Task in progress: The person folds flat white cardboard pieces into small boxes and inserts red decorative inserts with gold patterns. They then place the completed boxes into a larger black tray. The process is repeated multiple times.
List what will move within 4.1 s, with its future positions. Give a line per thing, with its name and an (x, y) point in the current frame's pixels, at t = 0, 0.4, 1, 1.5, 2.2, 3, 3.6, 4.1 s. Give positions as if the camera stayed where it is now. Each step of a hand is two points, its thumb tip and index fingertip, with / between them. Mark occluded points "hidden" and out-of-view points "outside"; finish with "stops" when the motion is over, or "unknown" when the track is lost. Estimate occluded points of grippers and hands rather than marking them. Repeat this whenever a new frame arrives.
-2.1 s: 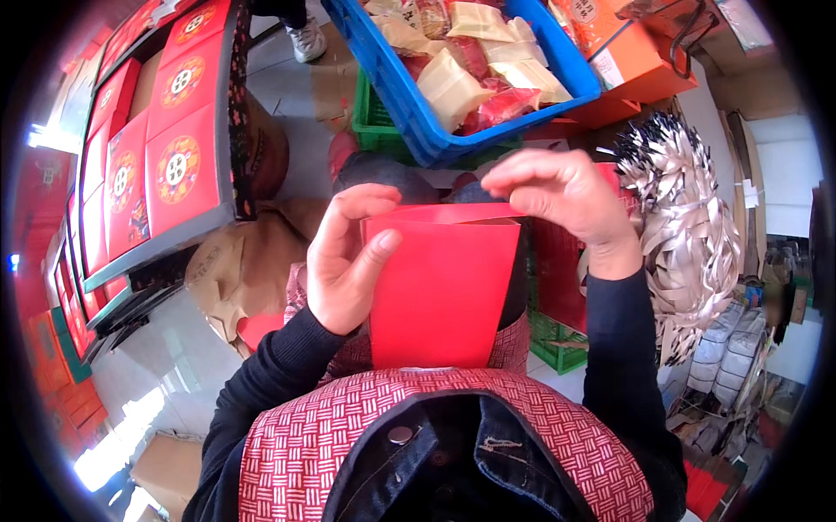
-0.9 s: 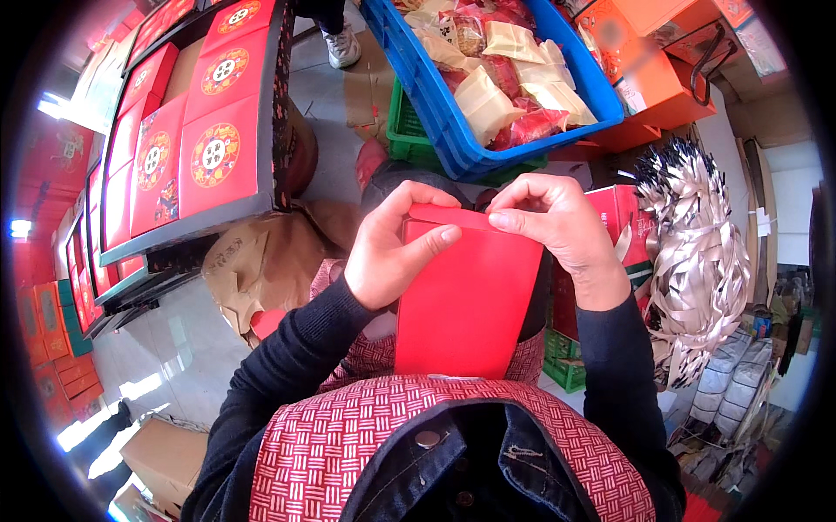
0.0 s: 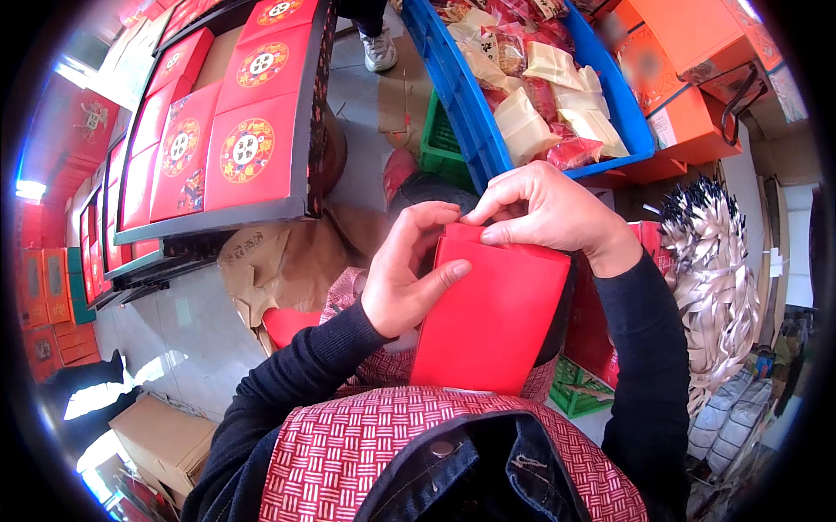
red box with gold pattern: (489, 311) (491, 312) (488, 315) (480, 319) (484, 305) (390, 101) (184, 48) (209, 51)
left hand: (467, 269)/(451, 214) (458, 270)/(462, 236) (455, 252)/(447, 230) (475, 259)/(458, 245) (459, 231)/(456, 226) (287, 171)/(297, 141) (162, 75)/(150, 72) (179, 70)/(171, 66)
right hand: (490, 244)/(473, 226) (494, 243)/(470, 226) (489, 249)/(467, 235) (564, 266)/(534, 253) (553, 275)/(535, 259) (390, 195)/(383, 152) (295, 177)/(301, 127) (300, 173)/(295, 130)

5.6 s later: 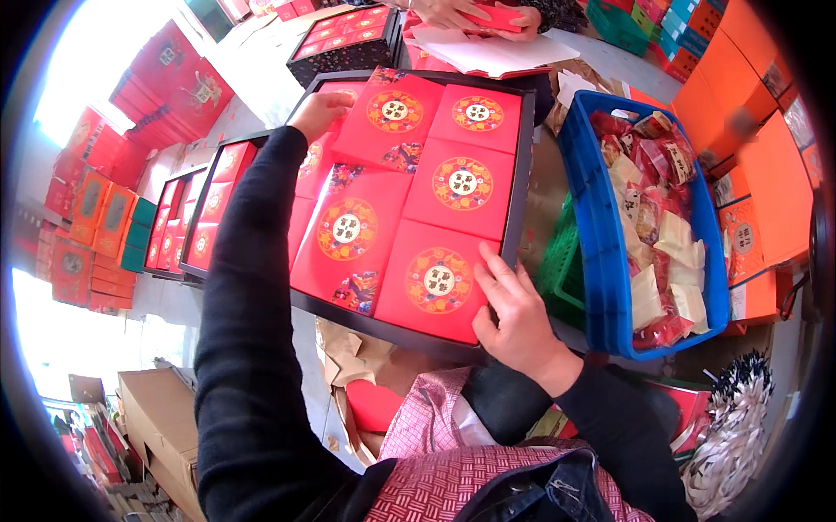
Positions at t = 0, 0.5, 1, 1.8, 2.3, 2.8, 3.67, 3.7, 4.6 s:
red box with gold pattern: (391, 120) (391, 120) (391, 133) (401, 131) (403, 131) (399, 133) (372, 118) stops
white and red box blank: (372, 405) (372, 405) (372, 405) (372, 405) (372, 405) (372, 405) (372, 405) (372, 405) (393, 395)
left hand: (347, 110)/(352, 106) (340, 116)/(351, 105) (340, 127)/(343, 105) (339, 118)/(343, 103) (338, 119)/(343, 101) (340, 121)/(344, 103) (287, 382)/(286, 379) (313, 403)/(312, 400) (390, 397)/(357, 400)
right hand: (490, 308)/(483, 269) (495, 253)/(498, 219) (324, 132)/(339, 129) (357, 110)/(362, 99) (359, 103)/(369, 94) (374, 134)/(378, 95) (483, 259)/(480, 250) (486, 252)/(486, 241) (582, 396)/(581, 364)

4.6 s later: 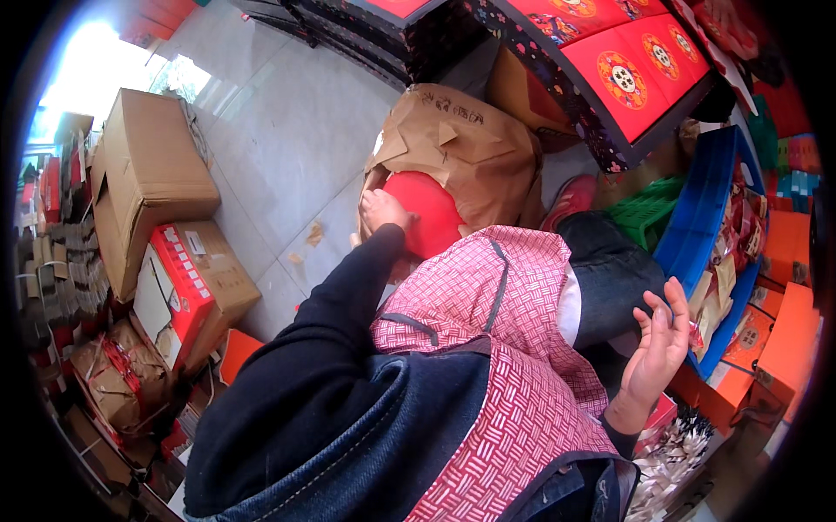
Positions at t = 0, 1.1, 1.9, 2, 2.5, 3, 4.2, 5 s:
large white and red box blank: hidden (429, 210) (613, 335) (618, 341) (625, 347) (635, 339) (637, 333) (618, 332)
white and red box blank: (425, 213) (427, 208) hidden hidden hidden hidden hidden (607, 247)
white and red box blank: hidden hidden (612, 329) (617, 335) (625, 342) (635, 337) (634, 331) (618, 332)
left hand: (415, 214)/(379, 198) (356, 180)/(382, 179) (601, 254)/(614, 222) (603, 271)/(627, 243) (595, 288)/(619, 267) (586, 287)/(616, 261) (612, 249)/(615, 258) (597, 294)/(614, 273)
right hand: (663, 311)/(671, 284) (460, 233)/(465, 230) (597, 424)/(605, 408) (605, 429)/(613, 413) (619, 428)/(639, 433) (632, 421)/(646, 427) (637, 440)/(655, 424) (631, 445)/(648, 431)

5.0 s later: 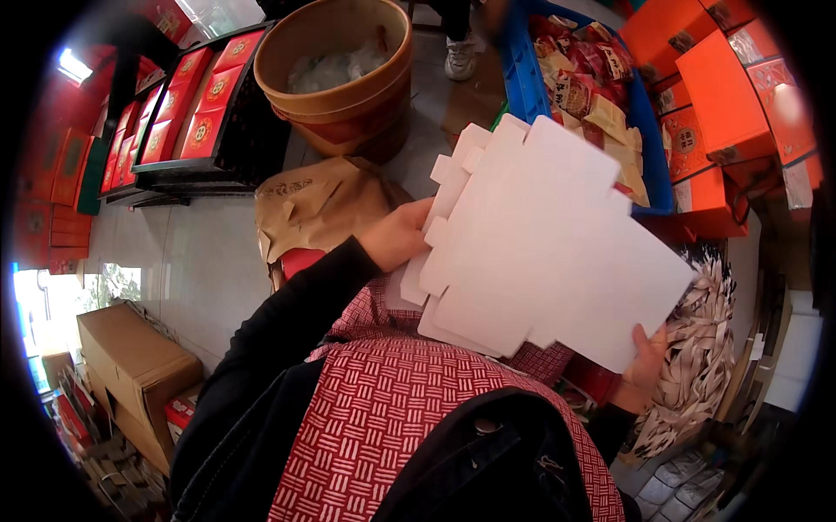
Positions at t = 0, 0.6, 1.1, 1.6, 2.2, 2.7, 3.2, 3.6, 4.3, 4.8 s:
large white and red box blank: (542, 248) (590, 226) (523, 246) (519, 262) (519, 243) (531, 252) (687, 198) (643, 148) (550, 209) (542, 207)
white and red box blank: (451, 196) (288, 238) (310, 242) (299, 213) (299, 213) (299, 213) (299, 213) (299, 213) hidden hidden
white and red box blank: (542, 248) (589, 226) (522, 246) (519, 261) (529, 241) (534, 249) (436, 217) (276, 254) (356, 266) (356, 266)
left hand: (452, 242)/(463, 212) (250, 280)/(246, 264) (336, 310)/(332, 312) (451, 202)/(455, 187) (440, 222)/(448, 182) (432, 201)/(451, 190) (357, 241)/(361, 217) (269, 311)/(266, 303) (339, 161)/(407, 159) (449, 202)/(460, 192)
right hand: (639, 328)/(650, 303) (675, 319)/(680, 294) (623, 297)/(629, 274) (615, 307)/(628, 287) (615, 295)/(625, 286) (631, 317)/(641, 291) (718, 332)/(724, 319) (710, 293)/(711, 274) (663, 299)/(671, 269) (672, 238)/(672, 203)

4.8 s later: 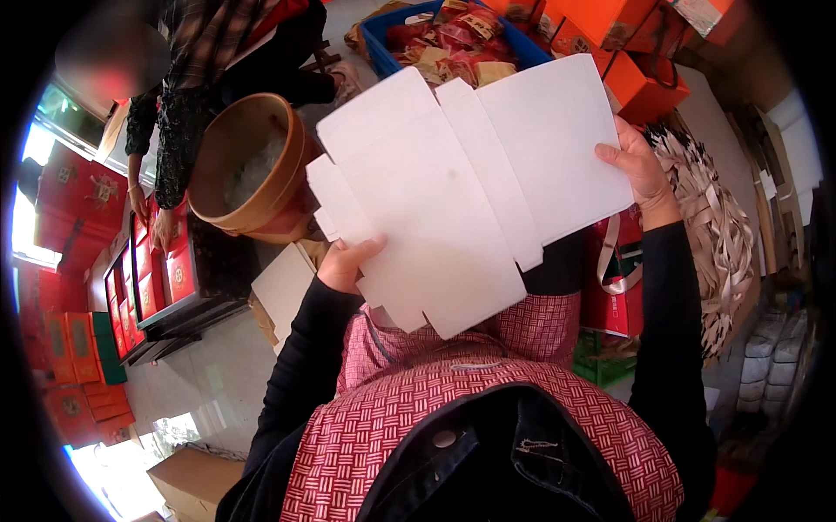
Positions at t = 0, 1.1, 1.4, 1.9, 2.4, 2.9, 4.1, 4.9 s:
large white and red box blank: (457, 196) (437, 128) (465, 125) (471, 78) (460, 183) (485, 187) stops
left hand: (378, 237)/(388, 222) (312, 171)/(326, 130) (337, 122)/(355, 83) (221, 124)/(331, 79) (423, 208)/(428, 199) (443, 303)/(446, 278) (449, 288)/(450, 285) (425, 286)/(403, 282)
right hand: (598, 146)/(582, 114) (684, 103)/(624, 58) (559, 127)/(526, 89) (569, 122)/(557, 93) (549, 265)/(578, 224) (519, 283)/(511, 267) (500, 293)/(506, 289) (521, 284)/(543, 281)

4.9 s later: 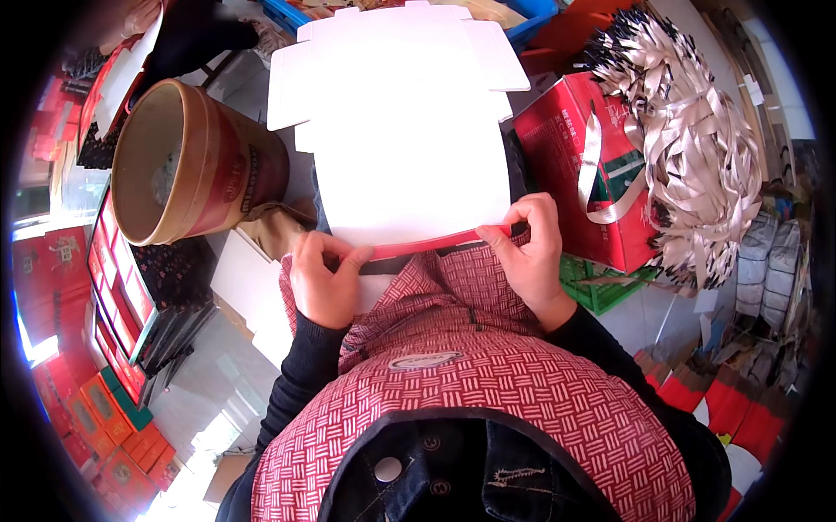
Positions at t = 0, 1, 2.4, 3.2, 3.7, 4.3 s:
large white and red box blank: (402, 124) outside (432, 123) (419, 115) (425, 128) (425, 128)
left hand: (366, 254)/(338, 258) (224, 142)/(231, 117) (395, 231)/(391, 229) (376, 248)/(373, 248) (417, 448)/(444, 419) outside

